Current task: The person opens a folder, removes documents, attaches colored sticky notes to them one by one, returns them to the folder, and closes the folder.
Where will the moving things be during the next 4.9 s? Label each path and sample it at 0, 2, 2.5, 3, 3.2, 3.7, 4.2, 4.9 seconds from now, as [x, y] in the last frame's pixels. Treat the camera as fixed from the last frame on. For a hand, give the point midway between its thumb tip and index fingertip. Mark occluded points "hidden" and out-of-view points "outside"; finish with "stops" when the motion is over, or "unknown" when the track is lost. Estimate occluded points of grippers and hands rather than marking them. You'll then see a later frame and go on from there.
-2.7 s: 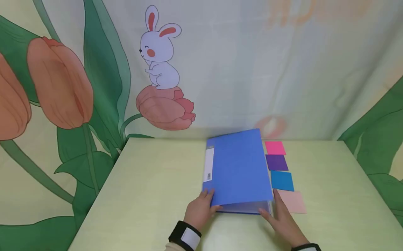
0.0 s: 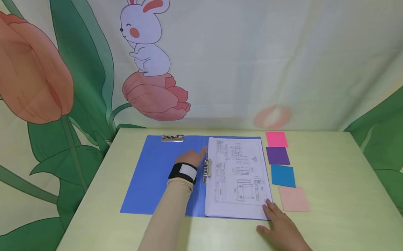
blue folder: [198, 176] [199, 179] [167, 168] [165, 166] stops
stack of technical drawings: [237, 177] [295, 177] [273, 189] [252, 200] [245, 204] [247, 204] [247, 198] [245, 194]
peach sticky note pad: [294, 199] [294, 199] [294, 199] [294, 199] [294, 199] [294, 199] [292, 195] [271, 205]
left hand: [197, 153] [205, 192] [174, 182] [194, 198] [212, 216] [213, 219] [215, 218] [224, 206]
right hand: [249, 206] [287, 193] unknown

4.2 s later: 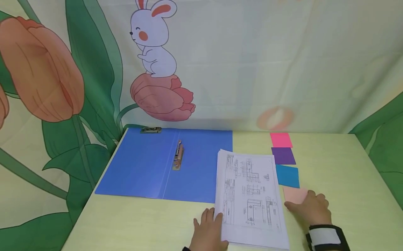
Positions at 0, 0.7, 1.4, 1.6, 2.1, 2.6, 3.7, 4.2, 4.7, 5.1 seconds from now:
peach sticky note pad: [296, 197] [276, 204] [243, 216] [240, 214] [239, 220] [236, 223] [193, 204] [185, 197] stops
single peach sticky note: hidden hidden hidden hidden [241, 211] [250, 213] [278, 208] [243, 211] [250, 167] [243, 167]
left hand: [219, 217] [228, 205] [231, 189] [229, 188] [227, 193] [223, 194] [185, 186] [226, 196] unknown

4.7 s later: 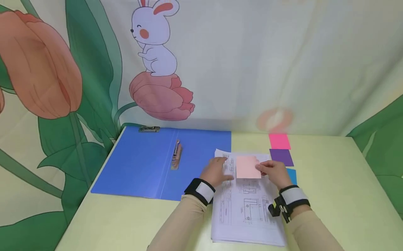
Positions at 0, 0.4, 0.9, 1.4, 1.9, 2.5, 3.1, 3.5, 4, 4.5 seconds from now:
blue sticky note pad: [292, 176] [292, 176] [292, 176] [292, 176] [292, 176] [292, 176] [292, 176] [292, 176] [287, 180] [297, 199]
right hand: [245, 164] [240, 162] [240, 163] [240, 163] [239, 164] [241, 162] [233, 162] [241, 164] [272, 181] [285, 190]

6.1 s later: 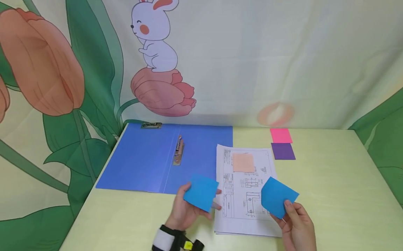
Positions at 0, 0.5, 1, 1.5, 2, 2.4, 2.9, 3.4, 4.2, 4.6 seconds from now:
blue sticky note pad: [201, 192] [173, 192] stops
single blue sticky note: [278, 197] [283, 205] [252, 215] [263, 203] [260, 203] [259, 203] [259, 203] [259, 203] [262, 204] [262, 204]
left hand: [197, 175] [163, 180] [235, 198] [237, 189] [239, 194] [242, 192] [240, 193] [241, 193] [227, 191] [216, 210]

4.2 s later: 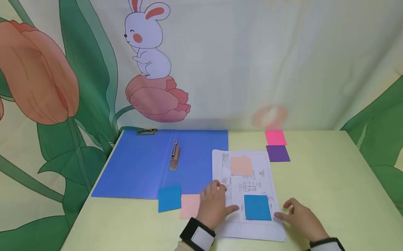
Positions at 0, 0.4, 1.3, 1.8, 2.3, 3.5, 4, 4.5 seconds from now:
stack of technical drawings: [246, 194] [248, 193] [259, 194] stops
single technical drawing sheet: [246, 192] [248, 192] [207, 167] [192, 161] stops
peach sticky note pad: [190, 206] [190, 206] [190, 206] [190, 206] [190, 206] [203, 212] stops
single peach sticky note: [241, 166] [241, 166] [217, 137] [192, 141] [195, 141] stops
blue sticky note pad: [169, 199] [169, 199] [169, 199] [169, 199] [169, 199] [178, 209] stops
single blue sticky note: [258, 208] [258, 208] [213, 178] [202, 172] stops
purple sticky note pad: [278, 153] [278, 153] [278, 153] [278, 153] [278, 153] [278, 153] [288, 154] [305, 171]
left hand: [224, 195] [213, 214] [173, 180] [163, 175] unknown
right hand: [265, 201] [262, 214] [275, 214] [270, 217] [271, 217] [276, 205] [275, 157] [293, 163]

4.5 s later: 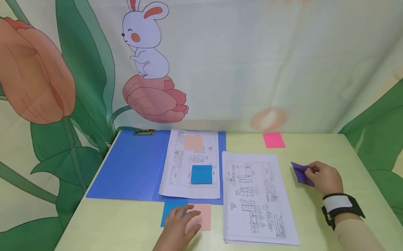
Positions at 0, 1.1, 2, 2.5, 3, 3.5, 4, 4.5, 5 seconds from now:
purple sticky note pad: [303, 174] [233, 201] [154, 206] [159, 214] stops
single purple sticky note: [302, 169] [249, 194] [278, 203] [293, 208] [243, 203] [246, 172] [243, 173] stops
left hand: [197, 208] [225, 178] [155, 184] [152, 199] [227, 191] [225, 173] [223, 177] stops
right hand: [290, 166] [248, 185] unknown

